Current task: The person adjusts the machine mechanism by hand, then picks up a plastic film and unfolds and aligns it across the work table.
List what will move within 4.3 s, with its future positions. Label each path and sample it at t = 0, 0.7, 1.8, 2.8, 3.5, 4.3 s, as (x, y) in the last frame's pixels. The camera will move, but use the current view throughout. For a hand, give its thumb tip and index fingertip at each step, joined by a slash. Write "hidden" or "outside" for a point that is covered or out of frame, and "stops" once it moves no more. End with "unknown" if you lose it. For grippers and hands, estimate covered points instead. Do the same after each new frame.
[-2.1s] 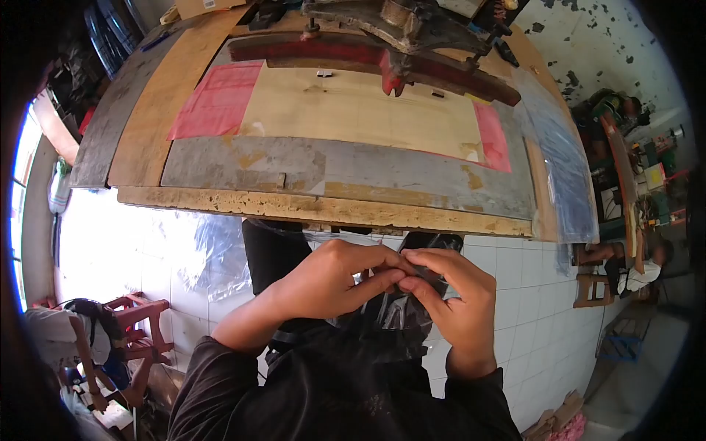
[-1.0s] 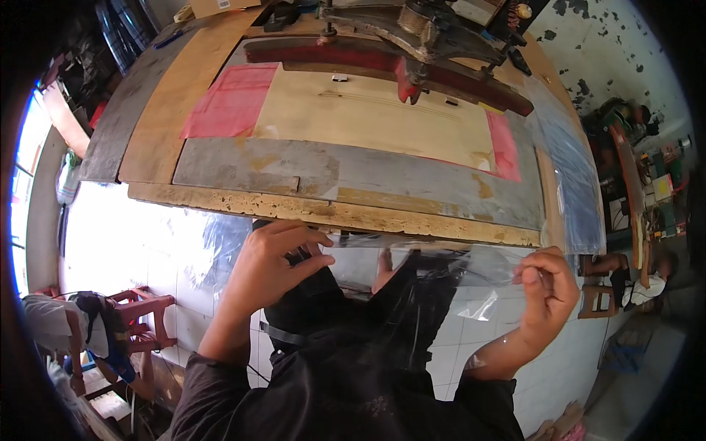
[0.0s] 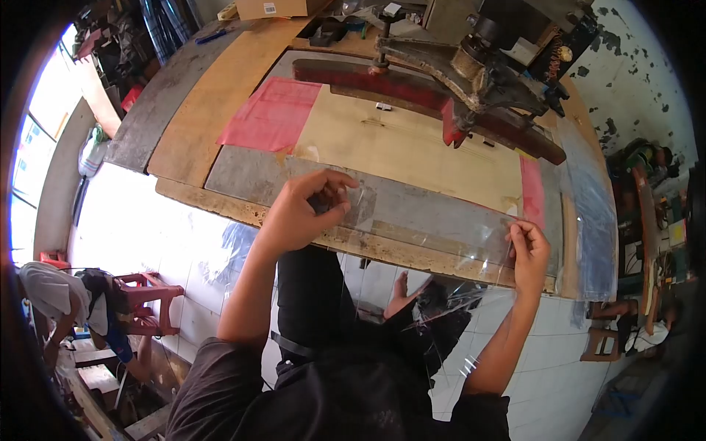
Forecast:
clear plastic film: (425, 262) (456, 260) (572, 307) (390, 273) (400, 324) (419, 334)
left hand: (341, 208)/(350, 186) (333, 228)/(328, 203) (477, 359)/(490, 313) (218, 200)/(264, 216) (333, 270)/(336, 302) (426, 325)/(431, 314)
right hand: (512, 226)/(509, 227) (590, 285)/(592, 275) (618, 391)/(651, 371) (482, 302)/(536, 258) (531, 330)/(538, 314) (431, 328)/(442, 301)

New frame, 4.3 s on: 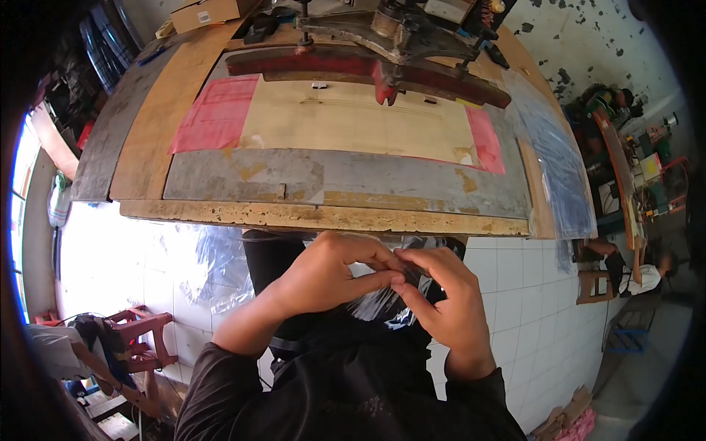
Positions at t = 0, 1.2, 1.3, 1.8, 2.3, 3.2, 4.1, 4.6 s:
clear plastic film: (388, 292) (412, 272) (410, 273) (389, 234) (380, 207) (387, 211) (380, 210) (381, 209)
left hand: (394, 282)/(397, 270) (338, 252)/(330, 205) (329, 244)/(320, 208) (300, 190)/(293, 177) (306, 164)/(301, 145) (300, 170)/(297, 144) (304, 175)/(305, 149) (301, 175)/(305, 150)
right hand: (399, 285)/(403, 253) (488, 249)/(494, 241) (500, 248)/(505, 241) (504, 182)/(497, 183) (463, 165)/(457, 167) (471, 173)/(466, 158) (468, 187)/(468, 183) (468, 184)/(473, 184)

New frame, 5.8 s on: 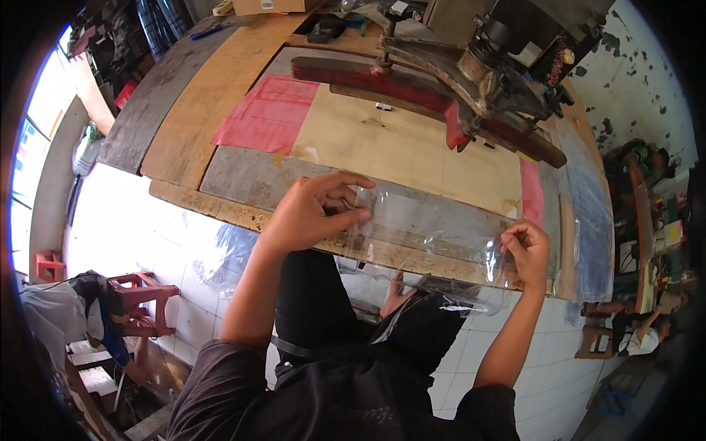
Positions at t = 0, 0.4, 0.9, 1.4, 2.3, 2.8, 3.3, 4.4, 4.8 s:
left hand: (363, 219)/(367, 189) (361, 215)/(369, 185) (361, 211)/(369, 182) (357, 203)/(361, 177) (365, 221)/(369, 172) (359, 205)/(365, 173) (358, 202)/(366, 175) (357, 206)/(365, 174) (349, 195)/(354, 165)
right hand: (503, 235)/(507, 236) (508, 239)/(513, 240) (512, 256)/(523, 251) (521, 241)/(524, 236) (524, 239)/(526, 233) unknown

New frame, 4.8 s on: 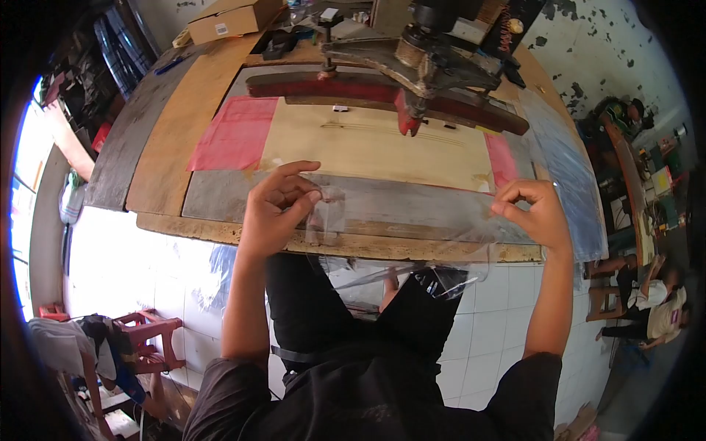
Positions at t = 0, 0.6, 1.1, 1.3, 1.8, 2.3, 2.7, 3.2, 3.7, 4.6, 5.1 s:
clear plastic film: (399, 236) (408, 235) (409, 237) (409, 236) (410, 236) (399, 235) (402, 223) (405, 210) (400, 208) (391, 203) (391, 200)
left hand: (314, 195)/(314, 167) (308, 191)/(305, 159) (307, 191)/(304, 160) (307, 192)/(305, 160) (308, 190)/(306, 159) (320, 153)/(321, 128) (323, 151)/(330, 141) (327, 165)/(334, 141) (327, 174)/(338, 141) (324, 167)/(331, 144) (317, 177)/(325, 145)
right hand: (496, 208)/(500, 210) (503, 206)/(510, 203) (506, 204)/(510, 200) (506, 204)/(512, 201) (506, 201)/(519, 198) (462, 158)/(469, 155) (459, 154)/(465, 151) (466, 164)/(463, 151) (465, 179)/(459, 159) (467, 177)/(458, 154) (467, 174)/(456, 152)

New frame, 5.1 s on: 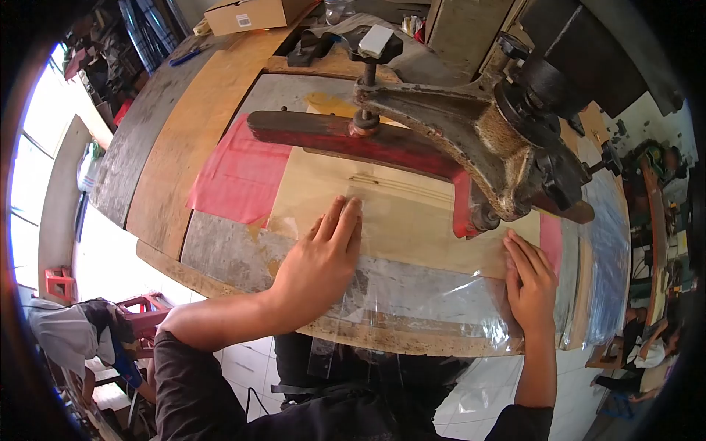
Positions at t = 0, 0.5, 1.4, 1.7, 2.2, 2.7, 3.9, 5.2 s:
left hand: (337, 254)/(352, 213) (337, 258)/(351, 213) (341, 243)/(354, 205) (341, 241)/(355, 205) (346, 231)/(360, 203) (342, 235)/(357, 204) (342, 228)/(348, 213) (347, 232)/(356, 208)

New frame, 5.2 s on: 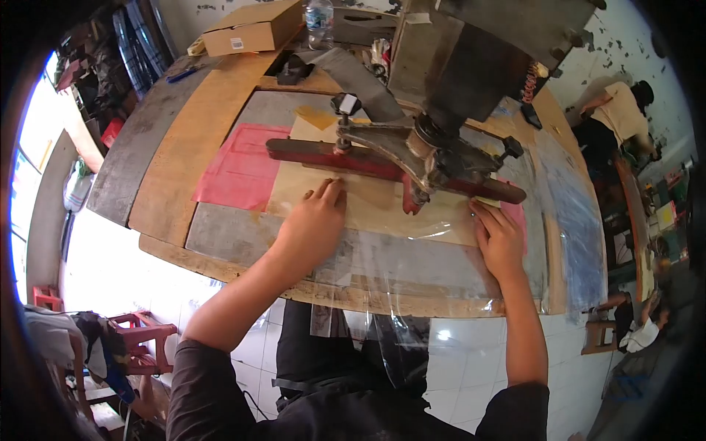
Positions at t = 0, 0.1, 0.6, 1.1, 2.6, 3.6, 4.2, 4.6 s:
left hand: (333, 210)/(339, 190) (334, 216)/(341, 191) (333, 222)/(338, 202) (302, 252)/(302, 237) (292, 248)/(290, 248) stops
right hand: (480, 222)/(475, 206) (480, 223)/(476, 207) (484, 233)/(485, 216) (501, 259)/(505, 242) (515, 263)/(515, 259) stops

